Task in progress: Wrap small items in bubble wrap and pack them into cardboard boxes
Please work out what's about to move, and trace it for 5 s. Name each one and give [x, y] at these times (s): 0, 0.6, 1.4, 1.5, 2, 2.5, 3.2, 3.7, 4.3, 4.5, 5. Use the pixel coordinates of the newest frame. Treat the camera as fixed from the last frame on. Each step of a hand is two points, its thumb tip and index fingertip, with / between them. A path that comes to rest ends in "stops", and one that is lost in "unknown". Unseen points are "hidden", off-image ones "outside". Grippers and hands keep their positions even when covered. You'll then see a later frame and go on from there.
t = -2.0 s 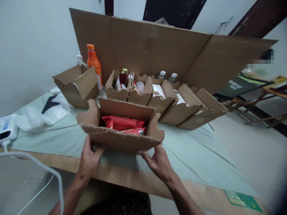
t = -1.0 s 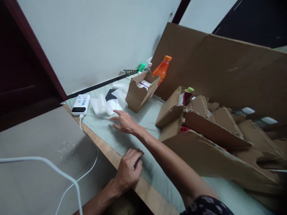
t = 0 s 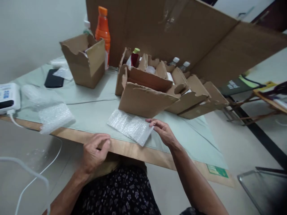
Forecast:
bubble wrap strip: [130, 127] [127, 126] [140, 134] [141, 134] [138, 129] [136, 129] [138, 131] [138, 130] [140, 131] [141, 132] [113, 133]
left hand: [107, 139]/[110, 139] [115, 123]/[112, 122] [118, 129]/[110, 117] [118, 128]/[112, 119] [114, 123]/[113, 121] [131, 132]/[130, 124] [130, 132]/[131, 123] [112, 122]/[106, 120] [114, 122]/[110, 127] [112, 121]/[109, 123] [105, 107]/[102, 98]
right hand: [151, 126]/[151, 127] [134, 134]/[135, 132] [179, 138]/[176, 129] [180, 136]/[175, 129] [169, 133]/[172, 124] [135, 138]/[133, 125] [174, 131]/[172, 128] [167, 129]/[165, 125] [168, 130]/[168, 131] [170, 133]/[169, 129] [130, 160]/[121, 150]

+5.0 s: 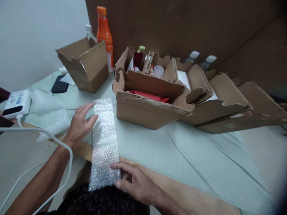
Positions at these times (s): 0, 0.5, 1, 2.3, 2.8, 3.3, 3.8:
bubble wrap strip: [104, 143] [100, 123] [99, 123] [104, 128] [97, 150] [153, 138] [158, 87]
left hand: [96, 115]/[95, 105] [93, 139]/[95, 127] [93, 140]/[89, 124] [86, 144]/[87, 135] [95, 148]/[103, 138] [116, 121]/[106, 97] [119, 114]/[122, 111]
right hand: [114, 185]/[108, 167] [114, 144]/[115, 129] [111, 144]/[105, 141] [109, 140]/[106, 134] [107, 153]/[111, 137] [167, 145]/[168, 139] [169, 81]/[166, 83]

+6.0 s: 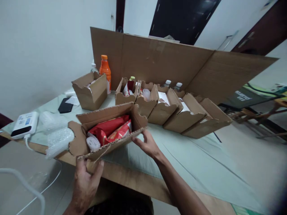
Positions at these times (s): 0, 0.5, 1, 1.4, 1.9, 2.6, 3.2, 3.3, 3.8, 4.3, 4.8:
cardboard box with red snack packets: [109, 133] [90, 121] [91, 115] [93, 111] [103, 98] [107, 92] stops
bubble wrap strip: [93, 143] [86, 134] [89, 128] [91, 123] hidden hidden hidden hidden hidden hidden hidden
cardboard box with white and purple packs: [91, 91] [91, 91] [91, 91] [91, 91] [91, 91] [91, 91] [85, 90] [82, 93] [95, 117] [120, 125] [148, 119]
left hand: [102, 160]/[92, 149] [98, 156]/[79, 142] [98, 147]/[86, 134] [100, 143]/[88, 130] [111, 121]/[102, 109] [102, 136]/[104, 129] [89, 139]/[82, 129] [87, 139]/[74, 129] [82, 144]/[60, 135] [106, 135]/[101, 126] [118, 139]/[115, 127]
right hand: [131, 137]/[132, 126] [112, 113]/[113, 100] [112, 108]/[111, 102] [110, 109]/[111, 101] [116, 113]/[112, 117] [111, 115]/[109, 115] [84, 91]/[83, 93] [82, 96]/[82, 97] [124, 117]/[121, 119] [135, 149]/[140, 133] [159, 141]/[158, 139]

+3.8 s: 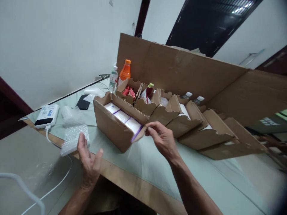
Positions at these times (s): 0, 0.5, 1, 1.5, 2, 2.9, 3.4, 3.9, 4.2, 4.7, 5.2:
bubble wrap strip: [74, 139] [74, 139] [74, 139] [75, 136] [142, 161] [150, 166] [155, 168] [155, 168] [155, 168] [153, 169] [149, 173]
cardboard box with white and purple packs: [119, 121] [144, 134] [168, 131] [171, 130] [171, 130] [171, 130] [171, 130] [167, 129] stops
left hand: [101, 147]/[82, 134] [124, 141]/[118, 130] [134, 147]/[132, 134] [77, 147]/[78, 144] [141, 175]/[139, 154] [131, 158]/[126, 156] [134, 154]/[127, 140] [147, 138]/[142, 127] [138, 147]/[135, 131] [131, 157]/[132, 150] [127, 158]/[126, 158]
right hand: [148, 127]/[145, 128] [153, 162]/[158, 145] [176, 157]/[174, 154] [169, 164]/[166, 160] [164, 158]/[162, 150] [185, 182]/[184, 182] [185, 170]/[185, 161] [175, 146]/[174, 142] [181, 161]/[178, 153] [192, 182]/[187, 178] [177, 178]/[176, 180]

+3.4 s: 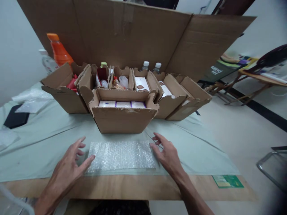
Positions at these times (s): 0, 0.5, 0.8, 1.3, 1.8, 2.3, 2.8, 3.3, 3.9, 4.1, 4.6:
bubble wrap strip: [121, 156] [121, 156] [121, 156] [121, 156] [115, 164] [92, 185] [71, 166] [77, 151] [80, 150] [80, 149] [84, 157]
left hand: [92, 154]/[85, 140] [104, 129]/[98, 119] [96, 143]/[88, 126] [92, 157]/[94, 148] [87, 160]/[88, 159] [75, 143]/[74, 132] [61, 197]/[68, 168] [67, 169]/[68, 154] [70, 168]/[71, 156] [68, 168]/[70, 157] [84, 175]/[83, 157]
right hand: [151, 143]/[152, 134] [137, 124]/[138, 120] [144, 137]/[141, 130] [158, 151]/[156, 148] [144, 155]/[144, 156] [116, 198]/[106, 179] [82, 194]/[84, 179] [94, 177]/[90, 171] [93, 172]/[85, 165] [96, 163]/[90, 157] [111, 169]/[111, 142]

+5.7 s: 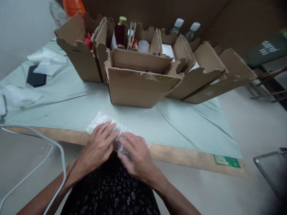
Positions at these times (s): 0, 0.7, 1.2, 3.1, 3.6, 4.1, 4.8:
bubble wrap strip: [112, 133] [123, 142] [125, 145] [144, 72] [143, 70] [94, 98] [126, 91]
cardboard box with white and purple packs: [141, 81] [141, 81] [141, 81] [141, 81] [140, 84] [93, 108] [129, 99]
left hand: [110, 138]/[118, 130] [99, 127]/[97, 129] [99, 127]/[99, 113] unknown
right hand: [121, 152]/[118, 137] [144, 147]/[143, 148] [147, 159]/[146, 139] [164, 75]/[157, 81] [160, 92]/[160, 85] [129, 122]/[133, 100] [143, 113]/[145, 103]

